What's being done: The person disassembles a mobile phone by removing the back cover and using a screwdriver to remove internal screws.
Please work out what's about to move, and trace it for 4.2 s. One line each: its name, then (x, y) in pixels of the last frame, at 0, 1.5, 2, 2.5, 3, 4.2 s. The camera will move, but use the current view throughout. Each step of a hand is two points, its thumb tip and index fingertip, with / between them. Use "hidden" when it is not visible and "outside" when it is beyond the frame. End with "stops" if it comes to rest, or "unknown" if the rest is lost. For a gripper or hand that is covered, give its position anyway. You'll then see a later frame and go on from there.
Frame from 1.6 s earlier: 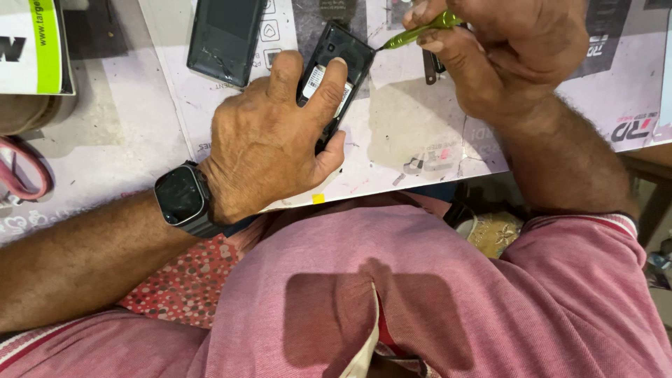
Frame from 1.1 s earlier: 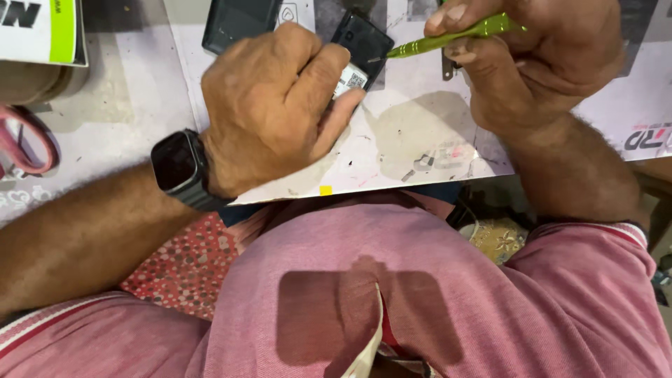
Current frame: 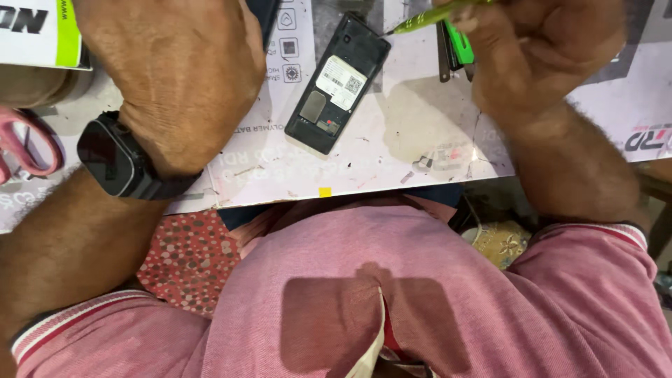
green precision screwdriver: hidden (415, 11) (358, 18) (374, 21) (387, 23) (400, 28)
left hand: (216, 26)/(207, 21) (364, 138)/(348, 62) (362, 121)/(350, 51) (356, 130)/(342, 67) (355, 144)/(345, 78) (355, 152)/(348, 84)

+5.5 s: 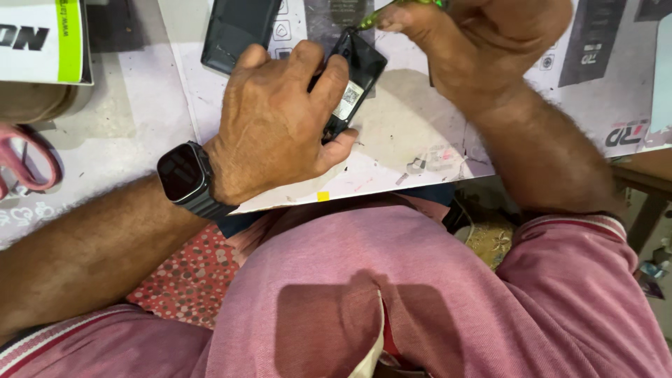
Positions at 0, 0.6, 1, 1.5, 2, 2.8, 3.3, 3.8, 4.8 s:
green precision screwdriver: (391, 12) (374, 18) (382, 8) (375, 19) (381, 12) (374, 14) (380, 15) (376, 13) (374, 16)
right hand: (397, 17)/(435, 25) (373, 20)/outside (383, 14)/(395, 4) (388, 21)/(393, 3) (387, 22)/(400, 16) (390, 18)/(400, 11) (384, 37)/(402, 9) (410, 14)/(421, 15) (380, 24)/outside

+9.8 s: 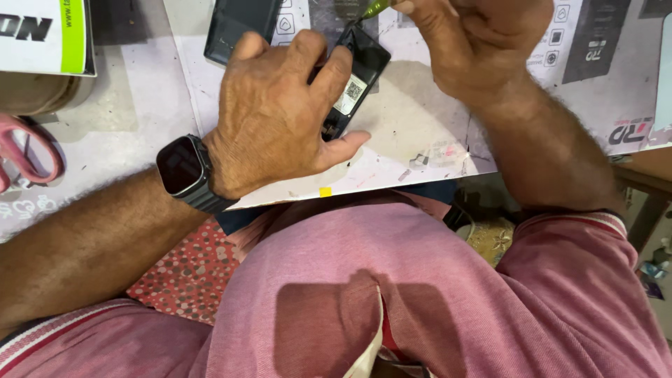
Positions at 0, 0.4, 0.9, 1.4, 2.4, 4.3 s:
left hand: (356, 136)/(342, 58) (347, 120)/(332, 65) (349, 124)/(338, 63) (346, 128)/(332, 72) (349, 131)/(329, 77) (350, 129)/(331, 71)
right hand: (408, 1)/(420, 5) (404, 5)/(415, 13) (403, 4)/(435, 28) outside/(453, 26) (407, 6)/(460, 39) outside/(431, 15)

